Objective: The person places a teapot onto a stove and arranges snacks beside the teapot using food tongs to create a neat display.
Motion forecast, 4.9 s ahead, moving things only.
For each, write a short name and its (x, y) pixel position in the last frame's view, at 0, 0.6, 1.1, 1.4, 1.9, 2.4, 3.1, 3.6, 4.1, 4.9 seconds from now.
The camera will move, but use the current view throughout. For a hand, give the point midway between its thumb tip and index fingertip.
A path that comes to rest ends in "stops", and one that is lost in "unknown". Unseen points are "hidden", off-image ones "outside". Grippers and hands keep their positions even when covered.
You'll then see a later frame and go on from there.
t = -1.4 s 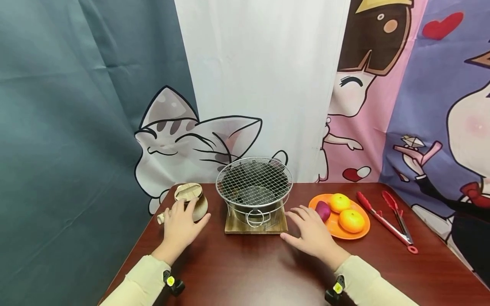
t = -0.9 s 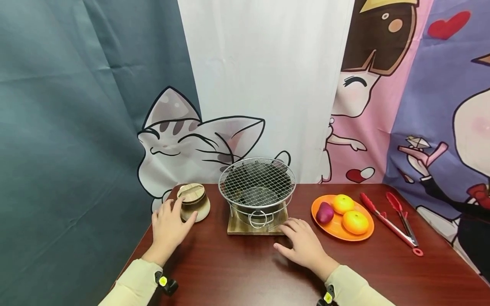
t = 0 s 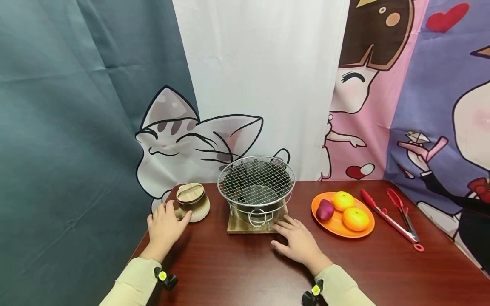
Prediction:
ceramic teapot with wooden lid: (192, 202) (192, 202) (193, 202) (193, 202) (192, 202) (192, 202) (192, 202) (191, 195) (191, 187) (193, 177)
left hand: (179, 209) (182, 214) (177, 215) (178, 215) (177, 215) (177, 215) (177, 214) (177, 208) (177, 198) (178, 187)

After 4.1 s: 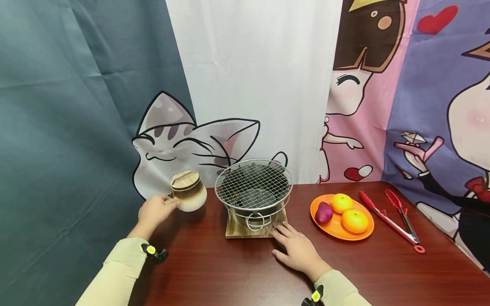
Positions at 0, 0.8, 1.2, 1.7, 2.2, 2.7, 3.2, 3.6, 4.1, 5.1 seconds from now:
ceramic teapot with wooden lid: (188, 191) (189, 181) (190, 176) (191, 169) (196, 163) (206, 155) (215, 152) (221, 149) (228, 151) (236, 155)
left hand: (174, 203) (175, 192) (174, 188) (174, 181) (179, 174) (190, 166) (199, 162) (205, 160) (214, 162) (221, 164)

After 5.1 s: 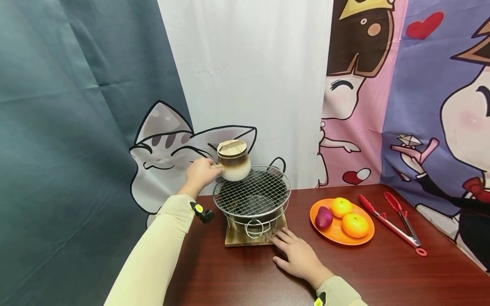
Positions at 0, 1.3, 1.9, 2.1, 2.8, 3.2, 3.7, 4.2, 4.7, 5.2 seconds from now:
left hand: (219, 170) (222, 172) (223, 170) (224, 170) (212, 168) (200, 176) (195, 196) (210, 216) (229, 231) (245, 240)

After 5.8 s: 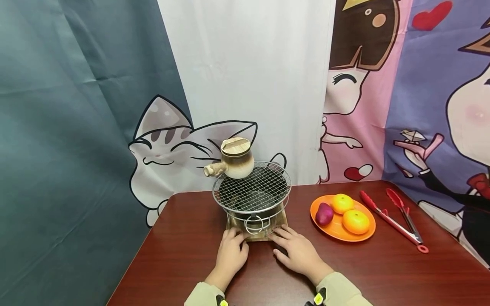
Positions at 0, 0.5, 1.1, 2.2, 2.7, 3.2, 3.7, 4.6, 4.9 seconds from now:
red food tongs: (395, 218) (395, 218) (395, 218) (395, 218) (395, 218) (395, 217) (395, 218) (400, 206) (402, 203)
right hand: (271, 245) (285, 237) (324, 224) (384, 211) (399, 219) (402, 223) (402, 222) (405, 213) (410, 209)

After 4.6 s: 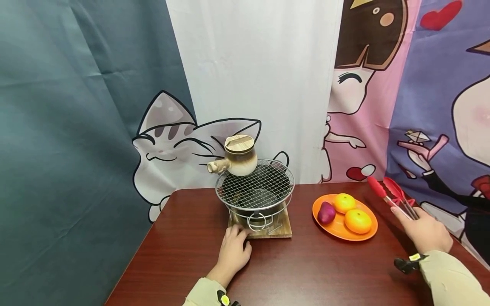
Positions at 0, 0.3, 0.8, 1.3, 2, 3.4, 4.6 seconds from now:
red food tongs: (403, 207) (406, 204) (408, 213) (408, 232) (400, 234) (387, 205) (353, 170)
orange tangerine: (358, 222) (358, 222) (358, 222) (358, 222) (357, 220) (342, 197) (315, 165)
right hand: (408, 213) (413, 210) (418, 219) (419, 237) (411, 239) (394, 210) (358, 173)

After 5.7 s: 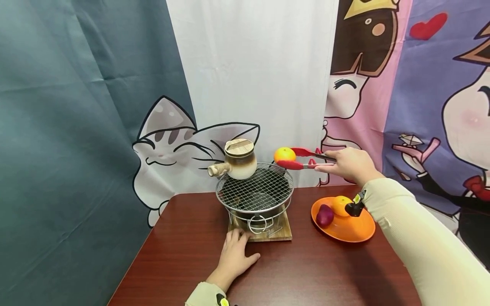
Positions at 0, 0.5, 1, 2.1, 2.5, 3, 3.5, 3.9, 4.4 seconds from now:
red food tongs: (318, 159) (301, 163) (296, 164) (336, 165) (369, 176) (379, 198) (380, 212) (379, 212) (378, 201)
orange tangerine: (285, 157) (271, 163) stops
orange tangerine: (341, 206) (341, 206) (341, 206) (341, 206) (341, 206) (341, 206) (341, 206) (341, 204) (338, 196)
right hand: (320, 162) (304, 165) (299, 167) (340, 167) (375, 178) (384, 202) (387, 214) (385, 214) (384, 204)

